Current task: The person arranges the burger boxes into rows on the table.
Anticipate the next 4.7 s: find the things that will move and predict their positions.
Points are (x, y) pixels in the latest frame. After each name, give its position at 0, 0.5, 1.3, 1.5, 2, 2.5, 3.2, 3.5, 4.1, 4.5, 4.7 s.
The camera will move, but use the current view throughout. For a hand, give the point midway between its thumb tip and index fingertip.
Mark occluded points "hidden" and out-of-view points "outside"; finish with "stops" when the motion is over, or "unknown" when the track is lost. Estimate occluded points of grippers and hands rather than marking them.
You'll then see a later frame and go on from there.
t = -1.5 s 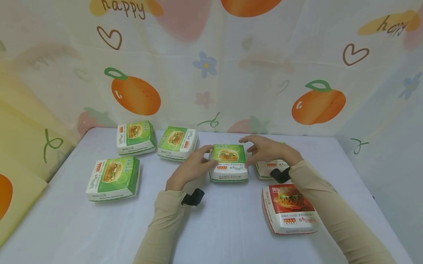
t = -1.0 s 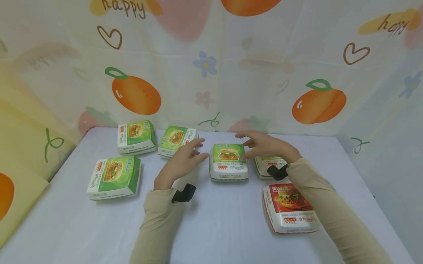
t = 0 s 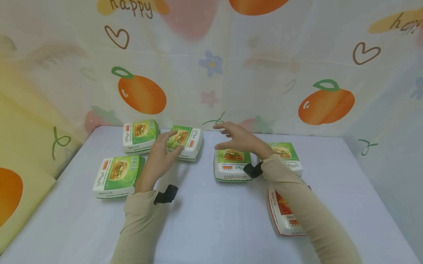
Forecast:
green and white burger box: (184, 142) (184, 142) (183, 142) (182, 142) (183, 145) (182, 147) (180, 151) (178, 147) (179, 142) (184, 142) (188, 143)
left hand: (176, 139) (171, 140) (167, 141) (167, 142) (166, 142) (166, 142) (165, 142) (162, 137) (163, 133) (168, 133) (172, 133)
right hand: (210, 137) (200, 138) (191, 137) (190, 139) (193, 142) (192, 147) (190, 149) (188, 144) (190, 139) (196, 140) (199, 141)

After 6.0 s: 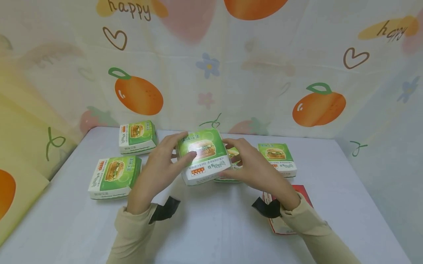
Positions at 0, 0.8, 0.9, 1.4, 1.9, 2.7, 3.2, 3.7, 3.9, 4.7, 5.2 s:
green and white burger box: (204, 156) (214, 177) (216, 182) (219, 198) (221, 208) (227, 211) (233, 210) (236, 211) stops
left hand: (188, 144) (201, 163) (203, 166) (207, 181) (212, 192) (219, 196) (223, 194) (225, 195) (223, 195) (222, 188) unknown
right hand: (215, 156) (227, 179) (227, 183) (230, 200) (230, 208) (234, 212) (240, 211) (243, 212) stops

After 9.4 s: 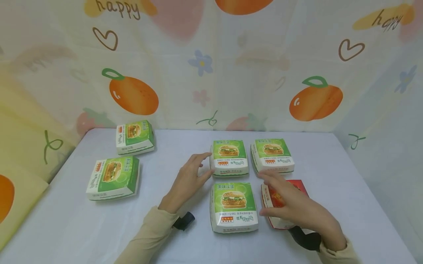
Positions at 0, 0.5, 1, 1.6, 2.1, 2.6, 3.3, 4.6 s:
left hand: (209, 162) (208, 162) (201, 161) (179, 155) (165, 150) (145, 148) (126, 153) (108, 161)
right hand: (252, 192) (244, 201) (230, 189) (204, 169) (191, 160) (174, 160) (150, 168) (122, 183)

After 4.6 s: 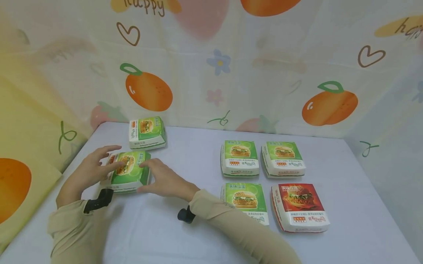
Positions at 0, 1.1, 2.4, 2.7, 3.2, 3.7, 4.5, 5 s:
green and white burger box: (127, 172) (135, 176) (160, 175) (167, 173) (174, 170) (178, 168) (190, 161) (195, 160)
left hand: (122, 155) (125, 164) (143, 168) (149, 167) (156, 167) (160, 169) (172, 165) (176, 165)
right hand: (135, 177) (146, 173) (174, 168) (180, 165) (187, 161) (192, 157) (199, 154) (204, 152)

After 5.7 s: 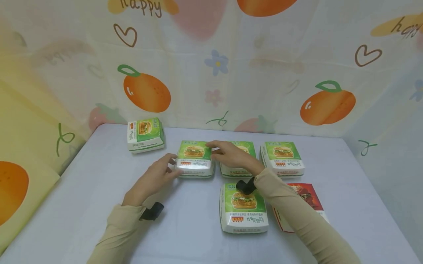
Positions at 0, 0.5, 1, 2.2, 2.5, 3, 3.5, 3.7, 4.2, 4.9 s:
green and white burger box: (146, 135) (146, 135) (146, 135) (146, 135) (146, 135) (146, 134) (145, 133) (145, 134) (139, 139) (134, 147)
left hand: (177, 164) (175, 164) (171, 162) (136, 144) (134, 142) (130, 138) (131, 137) (131, 137) (128, 144) (122, 152)

